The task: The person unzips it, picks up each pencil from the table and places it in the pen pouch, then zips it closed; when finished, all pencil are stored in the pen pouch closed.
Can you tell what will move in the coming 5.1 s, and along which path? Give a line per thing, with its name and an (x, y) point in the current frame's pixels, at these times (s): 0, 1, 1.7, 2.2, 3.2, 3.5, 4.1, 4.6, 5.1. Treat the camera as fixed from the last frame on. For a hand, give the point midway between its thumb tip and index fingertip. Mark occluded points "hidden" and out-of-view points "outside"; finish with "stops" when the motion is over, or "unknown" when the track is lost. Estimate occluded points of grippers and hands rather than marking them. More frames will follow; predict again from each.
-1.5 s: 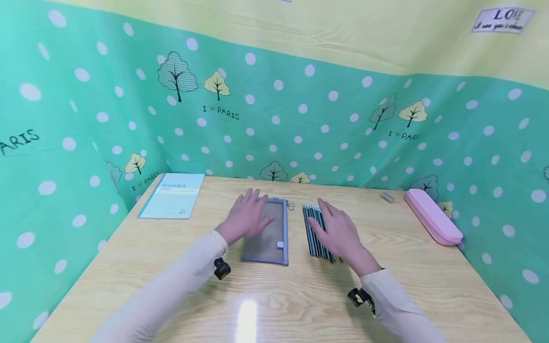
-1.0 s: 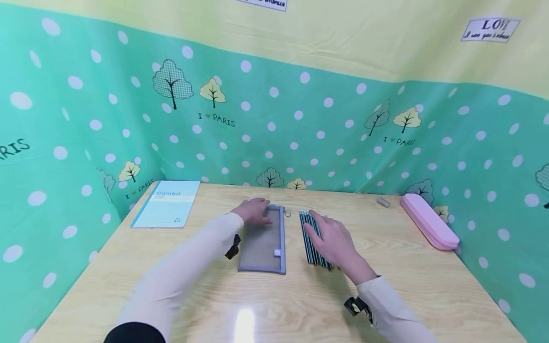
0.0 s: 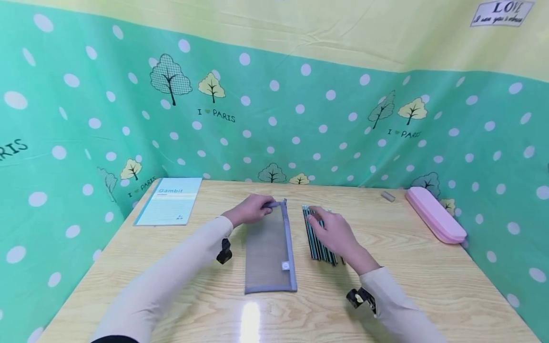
gray mesh zipper pouch: (269, 248) (276, 251) (273, 252) (270, 250) (260, 230) (259, 230) (260, 229) (267, 229) (275, 225)
left hand: (271, 211) (280, 205) (274, 205) (274, 202) (244, 189) (244, 189) (240, 192) (246, 191) (257, 200)
right hand: (305, 213) (283, 206) (287, 214) (287, 217) (292, 239) (293, 243) (300, 250) (301, 240) (295, 237)

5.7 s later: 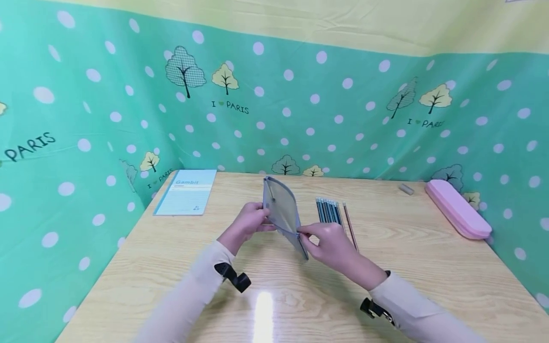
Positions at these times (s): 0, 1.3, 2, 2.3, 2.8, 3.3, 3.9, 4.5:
red pencil: (350, 227) (350, 227) (332, 226) (330, 223) (301, 216) (278, 208) (262, 204) (260, 203)
right hand: (297, 235) (351, 214) (345, 222) (347, 216) (328, 204) (310, 198) (287, 195) (277, 192)

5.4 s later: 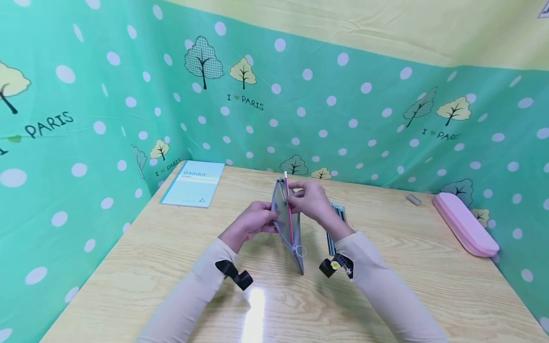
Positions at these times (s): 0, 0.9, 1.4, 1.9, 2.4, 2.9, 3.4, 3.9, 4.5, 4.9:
red pencil: (289, 210) (290, 211) (290, 217) (290, 223) stops
right hand: (284, 193) (284, 196) (290, 194) (315, 191) (339, 200) (349, 208) (353, 210) (349, 214) (346, 223) (347, 224)

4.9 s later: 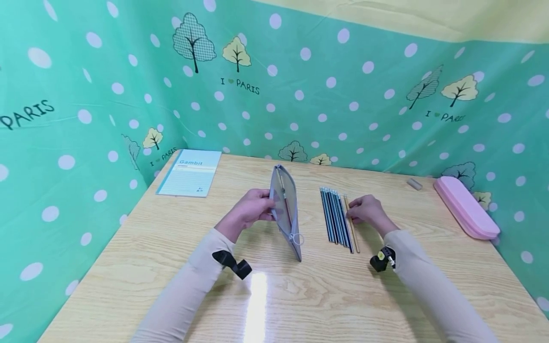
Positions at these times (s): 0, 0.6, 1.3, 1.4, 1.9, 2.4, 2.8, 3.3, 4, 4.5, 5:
pale yellow pencil: (352, 223) (355, 218) (358, 211) (360, 209) (368, 205) (360, 204) (352, 203) (346, 204) (336, 202) (325, 199) (312, 197)
right hand: (347, 212) (353, 203) (356, 195) (358, 194) (367, 190) (359, 188) (351, 186) (345, 186) (334, 185) (321, 181) (309, 179)

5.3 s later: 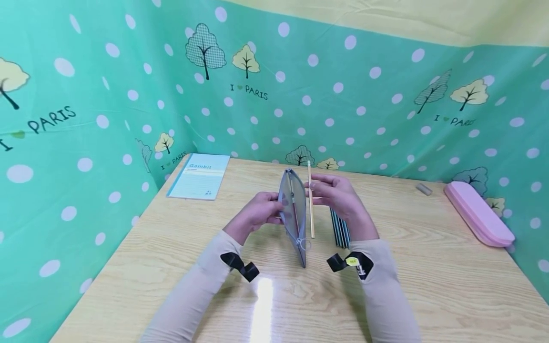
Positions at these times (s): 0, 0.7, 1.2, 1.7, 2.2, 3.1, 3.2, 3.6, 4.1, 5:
pale yellow pencil: (311, 199) (303, 200) (299, 200) (298, 200) (297, 200) (293, 211) stops
right hand: (309, 182) (301, 181) (298, 182) (297, 182) (296, 184) (330, 186) (336, 188) (348, 201) (350, 209) (348, 212)

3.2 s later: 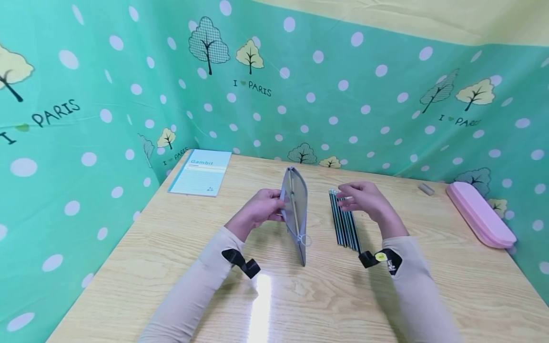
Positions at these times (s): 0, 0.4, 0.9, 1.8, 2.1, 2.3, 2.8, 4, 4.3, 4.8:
dark blue striped pencil: (355, 230) (355, 230) (355, 230) (355, 230) (356, 229) (358, 230) (359, 224) (347, 218) (344, 218) (340, 219)
right hand: (339, 187) (351, 201) (352, 208) (350, 211) (350, 212) (351, 212) (355, 204) (344, 193) (341, 195) (337, 195)

